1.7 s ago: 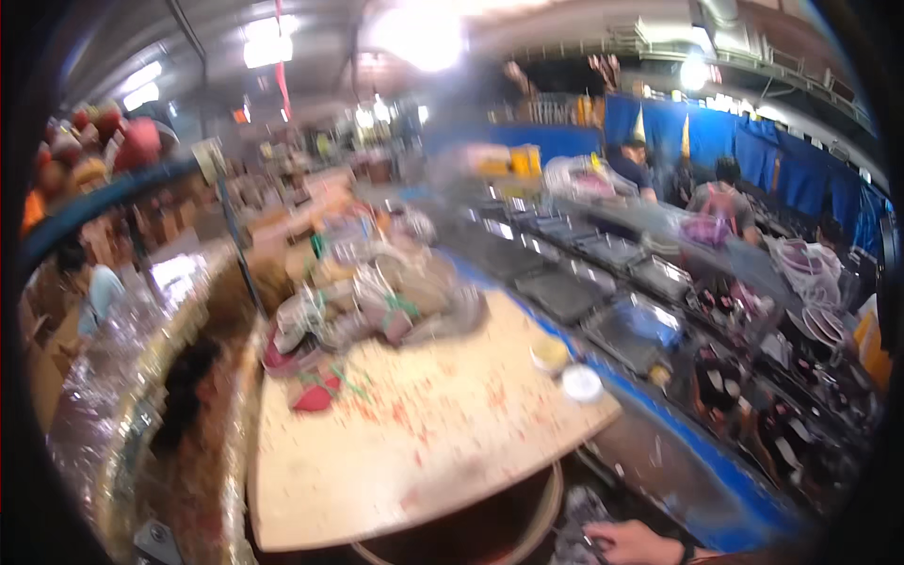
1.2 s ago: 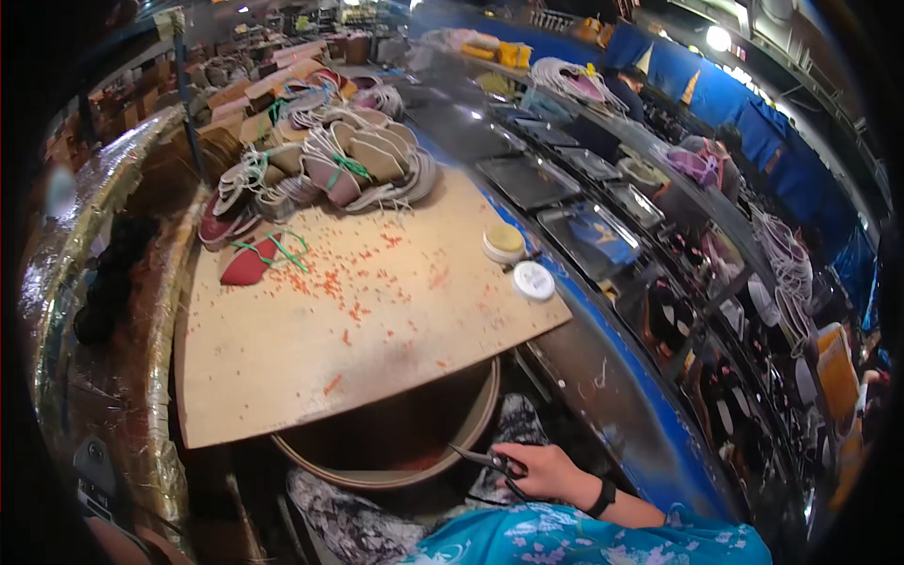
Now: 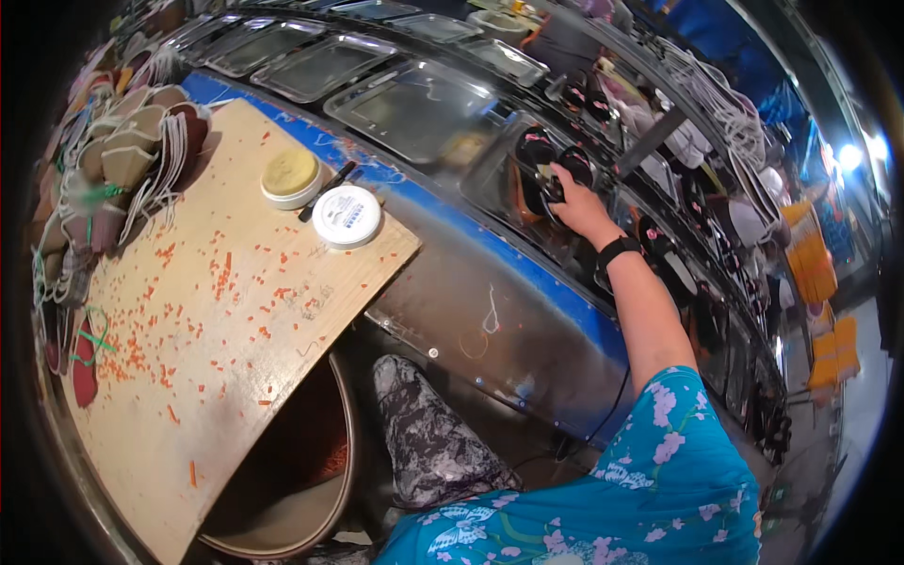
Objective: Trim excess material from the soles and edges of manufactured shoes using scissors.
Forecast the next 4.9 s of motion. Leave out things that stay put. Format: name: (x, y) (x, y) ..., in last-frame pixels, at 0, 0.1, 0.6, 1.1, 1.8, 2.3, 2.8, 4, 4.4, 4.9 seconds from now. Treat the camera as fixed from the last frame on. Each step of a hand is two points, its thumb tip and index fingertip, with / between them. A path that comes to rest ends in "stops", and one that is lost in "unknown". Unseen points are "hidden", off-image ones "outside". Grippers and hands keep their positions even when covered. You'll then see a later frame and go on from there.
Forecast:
black-handled scissors: (551, 185) (551, 190) (627, 156) outside (348, 489) (284, 540) (320, 546) outside outside (380, 420)
pair of black embroidered shoes with orange soles: (548, 174) (544, 175) (573, 220) outside outside outside outside outside hidden hidden
left hand: (194, 417)/(182, 364) (183, 437)/(171, 389) unknown
right hand: (554, 209)/(559, 165) (550, 209)/(555, 170) (624, 136)/(626, 116) outside (351, 510)/(332, 490) outside/(281, 530) outside/(309, 537) outside outside/(329, 561) (370, 429)/(361, 414)

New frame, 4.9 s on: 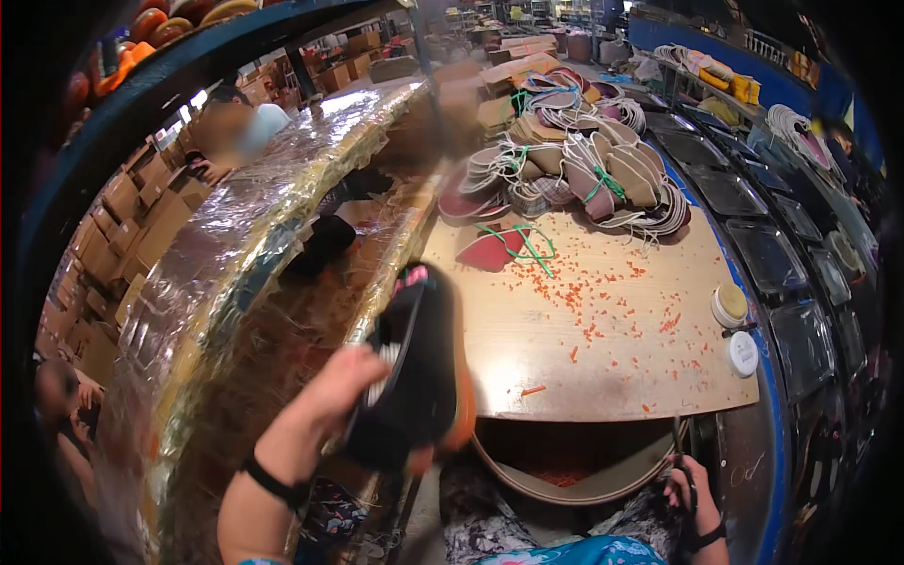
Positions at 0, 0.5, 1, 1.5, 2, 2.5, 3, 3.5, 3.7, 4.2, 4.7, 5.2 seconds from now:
black-handled scissors: (679, 473) (707, 476) (837, 440) (788, 464) (689, 490) (519, 489) (495, 504) (500, 505) (500, 507) (496, 508) (505, 504) (599, 432)
pair of black embroidered shoes with orange soles: (410, 367) hidden hidden hidden hidden (372, 194) stops
pair of black embroidered shoes with orange soles: (823, 455) (823, 455) (817, 439) (766, 450) (674, 458) (525, 442) (517, 445) (515, 445) (515, 446) (514, 450) (512, 448) (549, 445)
left hand: (388, 368)/(399, 371) (381, 188)/(384, 187) (576, 487)/(581, 475) (581, 483)/(575, 475) (569, 494)/(569, 482) (488, 470)/(516, 460) (476, 474)/(500, 468) (478, 475)/(500, 469) (478, 474)/(500, 468) (480, 473)/(500, 470) (478, 462)/(503, 460) (522, 472)/(527, 466)
right hand: (673, 473)/(668, 464) (695, 475)/(700, 473) (829, 453)/(843, 434) unknown

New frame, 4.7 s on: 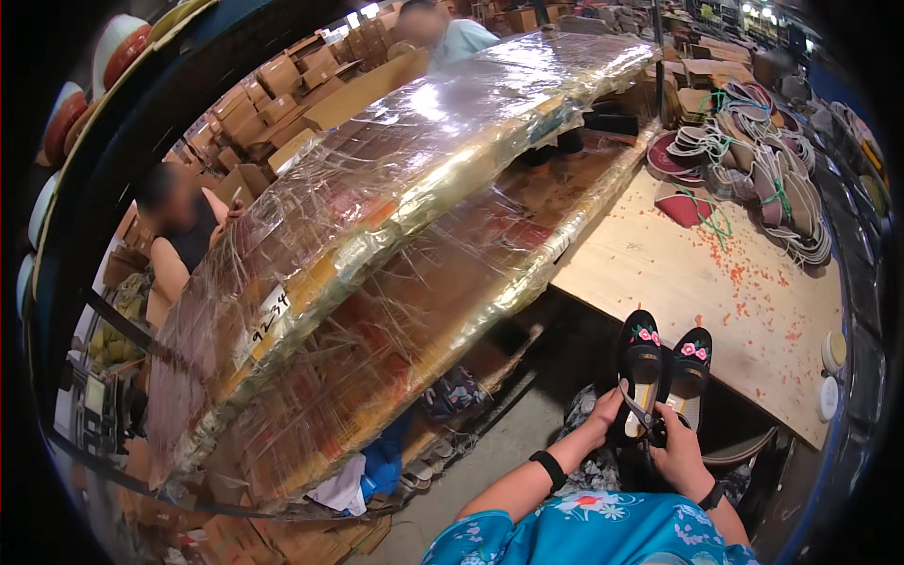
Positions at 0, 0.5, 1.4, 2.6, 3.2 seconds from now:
black-handled scissors: (644, 418) (732, 388) hidden (704, 415) (705, 445)
pair of black embroidered shoes with orange soles: (662, 374) (695, 381) (700, 399) (640, 409) (635, 415)
left hand: (624, 380)/(638, 391) (672, 391)/(672, 392) (706, 418)/(687, 400) (645, 401)/(654, 394) (633, 422)/(635, 425)
right hand: (650, 444)/(660, 404) (712, 410)/(729, 380) (732, 435)/(746, 408) (688, 446)/(709, 413) (692, 454)/(701, 430)

